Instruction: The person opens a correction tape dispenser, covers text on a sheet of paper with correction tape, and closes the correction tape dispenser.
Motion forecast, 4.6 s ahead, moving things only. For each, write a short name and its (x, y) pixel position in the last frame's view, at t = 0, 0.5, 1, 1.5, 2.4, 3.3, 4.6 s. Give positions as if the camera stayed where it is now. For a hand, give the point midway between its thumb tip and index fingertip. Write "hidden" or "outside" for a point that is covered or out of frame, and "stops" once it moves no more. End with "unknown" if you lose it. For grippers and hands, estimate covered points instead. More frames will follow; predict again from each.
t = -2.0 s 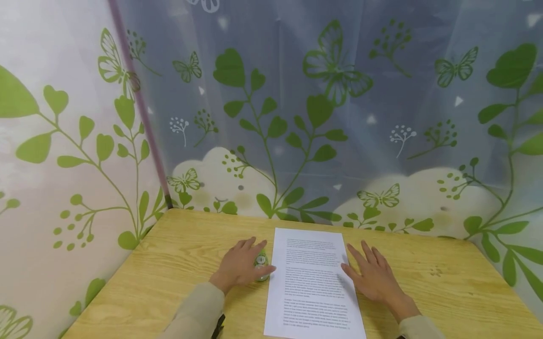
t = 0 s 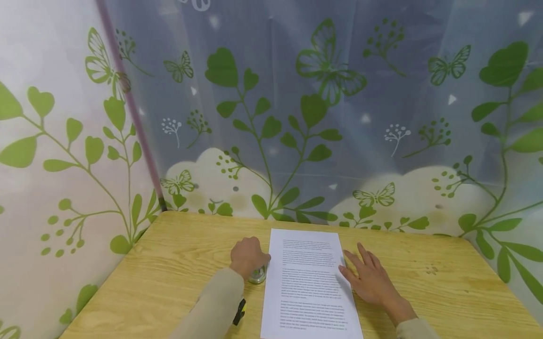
green and clear correction tape dispenser: (259, 272) (258, 272) (253, 271) (253, 255) (258, 239) (263, 237) (289, 243)
left hand: (263, 254) (262, 254) (256, 253) (252, 241) (253, 223) (256, 227) (277, 232)

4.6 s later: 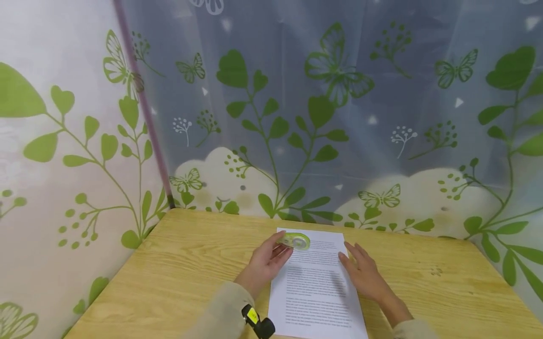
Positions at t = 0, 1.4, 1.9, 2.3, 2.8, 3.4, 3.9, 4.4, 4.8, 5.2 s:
green and clear correction tape dispenser: (295, 241) (320, 253) (319, 256) (319, 258) (321, 258) stops
left hand: (284, 230) (308, 244) (310, 245) (312, 248) (312, 249) (294, 240) (301, 249) (310, 254) (310, 257) (311, 264)
right hand: (340, 243) (329, 240) (325, 241) (323, 244) (323, 246) (333, 242) stops

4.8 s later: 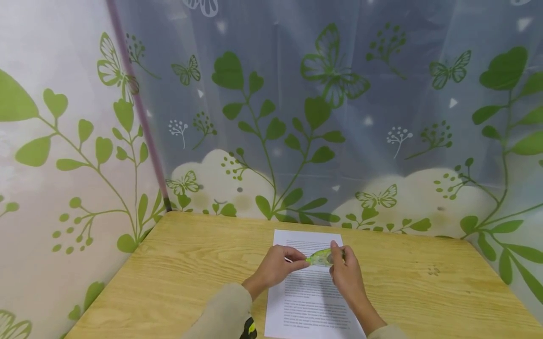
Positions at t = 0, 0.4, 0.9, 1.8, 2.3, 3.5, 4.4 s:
green and clear correction tape dispenser: (322, 258) (322, 259) (323, 260) (328, 258) (330, 261) (333, 265) (345, 246)
left hand: (307, 259) (309, 265) (312, 267) (295, 253) (278, 249) (281, 257) (282, 258)
right hand: (329, 244) (331, 245) (326, 246) (333, 246) (336, 249) (340, 251) (349, 237)

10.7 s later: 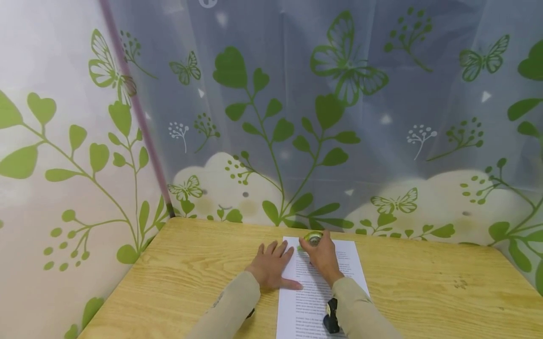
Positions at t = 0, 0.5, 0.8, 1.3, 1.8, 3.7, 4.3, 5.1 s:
green and clear correction tape dispenser: (312, 240) (313, 240) (313, 240) (313, 240) (314, 240) (319, 240) (322, 241) (326, 241)
right hand: (308, 232) (308, 232) (308, 232) (309, 233) (309, 234) (314, 235) (316, 236) (320, 235)

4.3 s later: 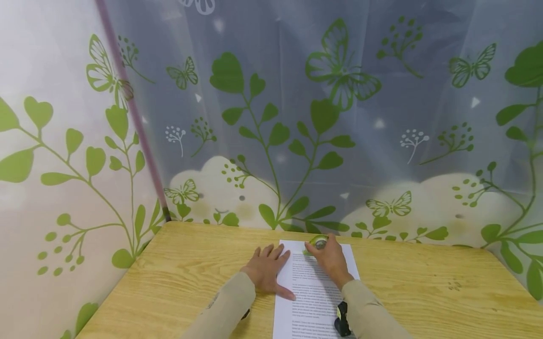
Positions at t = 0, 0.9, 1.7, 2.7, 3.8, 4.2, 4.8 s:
green and clear correction tape dispenser: (318, 244) (322, 244) (325, 244) (328, 244) (331, 245) stops
right hand: (312, 239) (316, 238) (318, 238) (322, 237) (327, 236) stops

